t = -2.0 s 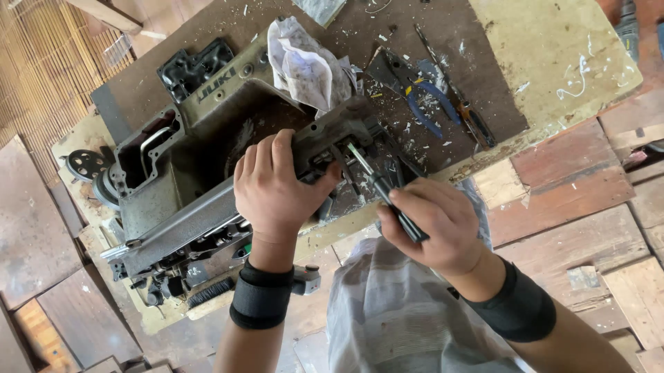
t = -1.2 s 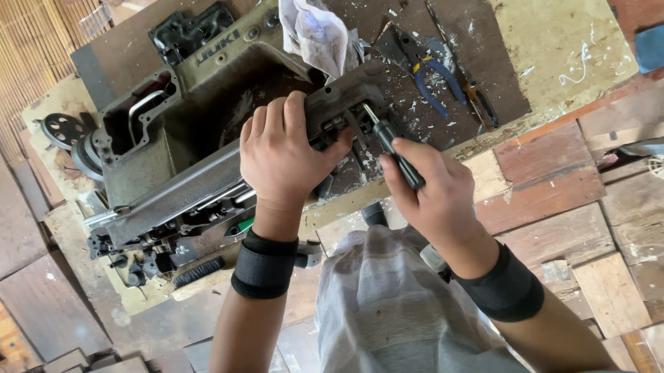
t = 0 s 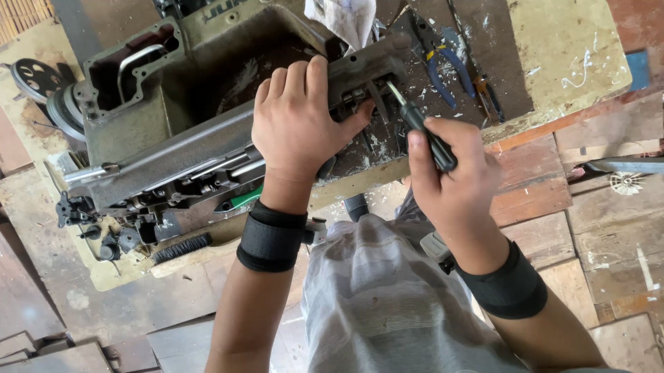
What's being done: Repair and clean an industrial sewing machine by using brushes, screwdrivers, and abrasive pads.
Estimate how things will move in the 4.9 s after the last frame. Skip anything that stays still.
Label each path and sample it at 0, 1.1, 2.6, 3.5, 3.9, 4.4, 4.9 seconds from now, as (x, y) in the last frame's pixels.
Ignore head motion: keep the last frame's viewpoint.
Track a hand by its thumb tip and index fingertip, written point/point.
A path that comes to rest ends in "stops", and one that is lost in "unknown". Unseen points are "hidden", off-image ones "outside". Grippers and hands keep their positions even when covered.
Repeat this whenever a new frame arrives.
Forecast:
black-handled screwdriver: (423, 126) (421, 136) (419, 138) (432, 133) (439, 125) (423, 121) (419, 122)
right hand: (414, 135)/(435, 124) (413, 146)/(431, 135) (410, 146)/(426, 136) (437, 147)/(451, 137) (444, 136)/(458, 124) (421, 132)/(426, 143) (413, 131)/(430, 145)

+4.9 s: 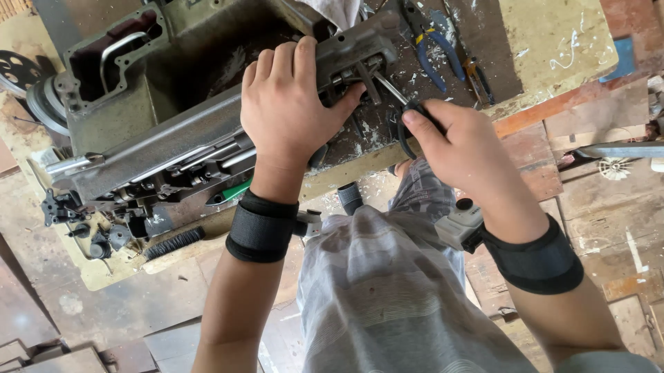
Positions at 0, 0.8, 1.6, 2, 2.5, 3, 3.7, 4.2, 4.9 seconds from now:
black-handled screwdriver: (412, 107) (398, 107) (424, 113) (375, 175) (336, 169) (341, 166) (327, 199) stops
gray abrasive pad: (317, 157) (317, 157) (317, 157) (317, 157) (317, 157) (317, 157) (299, 151) (302, 151) (365, 236)
left hand: (355, 83)/(309, 42) (355, 84)/(309, 42) (350, 81)/(301, 34) (338, 84)/(303, 26) (336, 82)/(302, 30) (278, 105)/(228, 45) (116, 149)/(66, 133) (110, 146)/(76, 147) (113, 119)/(85, 125)
right hand: (407, 116)/(424, 131) (393, 113)/(416, 119) (418, 121)/(419, 123) (384, 171)/(386, 153) (354, 169)/(355, 156) (365, 161)/(364, 142) (294, 187)/(291, 154) (307, 174)/(293, 154) (373, 232)/(368, 216)

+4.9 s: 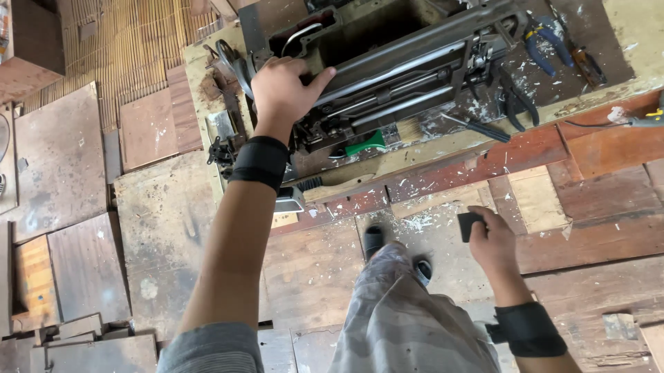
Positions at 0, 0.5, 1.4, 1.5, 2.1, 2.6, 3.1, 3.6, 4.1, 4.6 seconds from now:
gray abrasive pad: (471, 225) (395, 212) (335, 222) (353, 198) (402, 89) (415, 78) (410, 82) (419, 79) (419, 76) (409, 79)
left hand: (332, 70)/(305, 78) (349, 72)/(318, 85) (353, 72)/(327, 78) (351, 72)/(322, 78) (332, 76)/(305, 87) (338, 74)/(308, 85) stops
right hand: (479, 221)/(473, 207) (385, 218)/(391, 187) (323, 223)/(325, 193) (342, 200)/(355, 168) (394, 99)/(381, 77) (404, 96)/(394, 69) (405, 96)/(394, 71) (415, 95)/(399, 68) (418, 92)/(401, 60) (410, 98)/(393, 69)

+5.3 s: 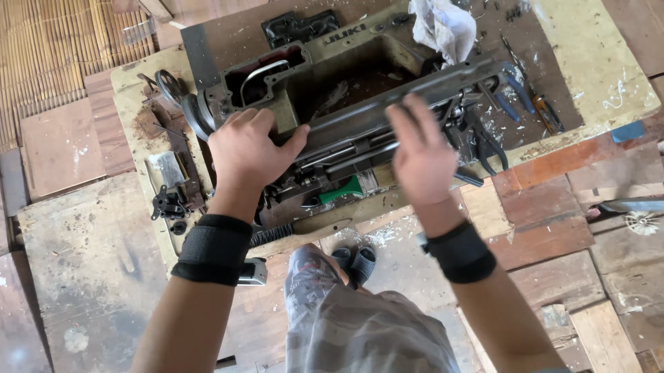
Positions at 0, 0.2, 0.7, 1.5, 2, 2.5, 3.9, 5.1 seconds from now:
gray abrasive pad: (409, 116) (448, 98) (455, 97) (393, 117) (391, 121) (362, 146) (275, 179) (350, 155)
left hand: (302, 128)/(267, 139) (301, 128)/(265, 140) (303, 130)/(266, 142) (302, 127)/(264, 141) (294, 131)/(261, 139) (253, 152)/(254, 142) (247, 150)/(251, 139) (244, 147)/(251, 141)
right hand: (410, 129)/(393, 107) (435, 114)/(428, 93) (442, 111)/(434, 92) (396, 134)/(381, 112) (386, 134)/(374, 113) (360, 159)/(346, 140) (278, 192)/(261, 179) (349, 166)/(335, 147)

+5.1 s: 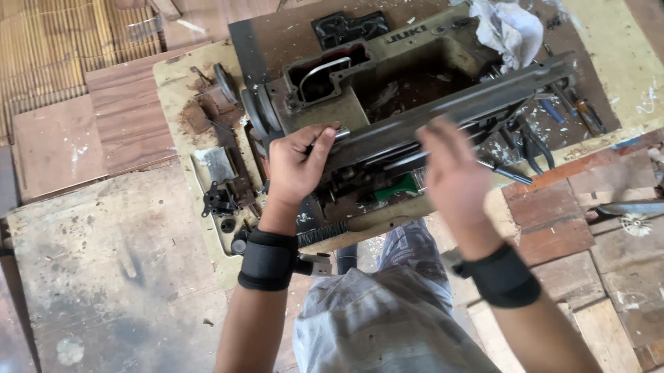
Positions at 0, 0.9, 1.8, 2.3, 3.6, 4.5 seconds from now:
gray abrasive pad: (438, 138) (429, 148) (496, 120) (493, 121) (455, 132) (461, 128)
left hand: (331, 130)/(333, 125) (342, 140)/(333, 125) (339, 141)/(330, 129) (332, 132)/(326, 128) stops
right hand: (434, 150)/(424, 130) (417, 162)/(415, 142) (471, 132)/(475, 115) (477, 141)/(474, 111) (439, 152)/(441, 127) (463, 134)/(469, 114)

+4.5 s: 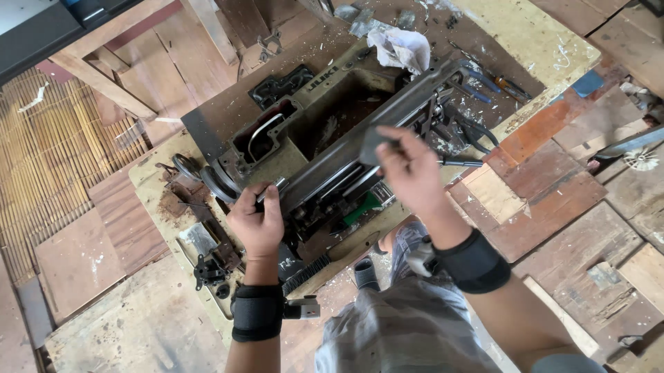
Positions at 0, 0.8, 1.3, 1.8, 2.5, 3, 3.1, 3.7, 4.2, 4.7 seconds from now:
gray abrasive pad: (377, 146) (355, 145) (367, 132) (384, 134) (413, 125) (409, 130) (375, 156) (408, 161) (523, 120) (493, 101)
left hand: (270, 186)/(268, 185) (270, 185)/(267, 185) (269, 185)/(268, 182) (270, 184)/(267, 181) (270, 182)/(267, 180) (270, 184)/(266, 181) (268, 184)/(266, 180) (268, 182)/(266, 178) (377, 169)/(364, 140) (428, 136)/(411, 115)
right hand: (380, 150)/(379, 132) (352, 164)/(333, 148) (345, 153)/(337, 136) (363, 158)/(352, 140) (401, 137)/(387, 118) (396, 143)/(387, 123) (363, 175)/(348, 157) (416, 168)/(412, 161) (533, 119)/(529, 111) (502, 96)/(495, 93)

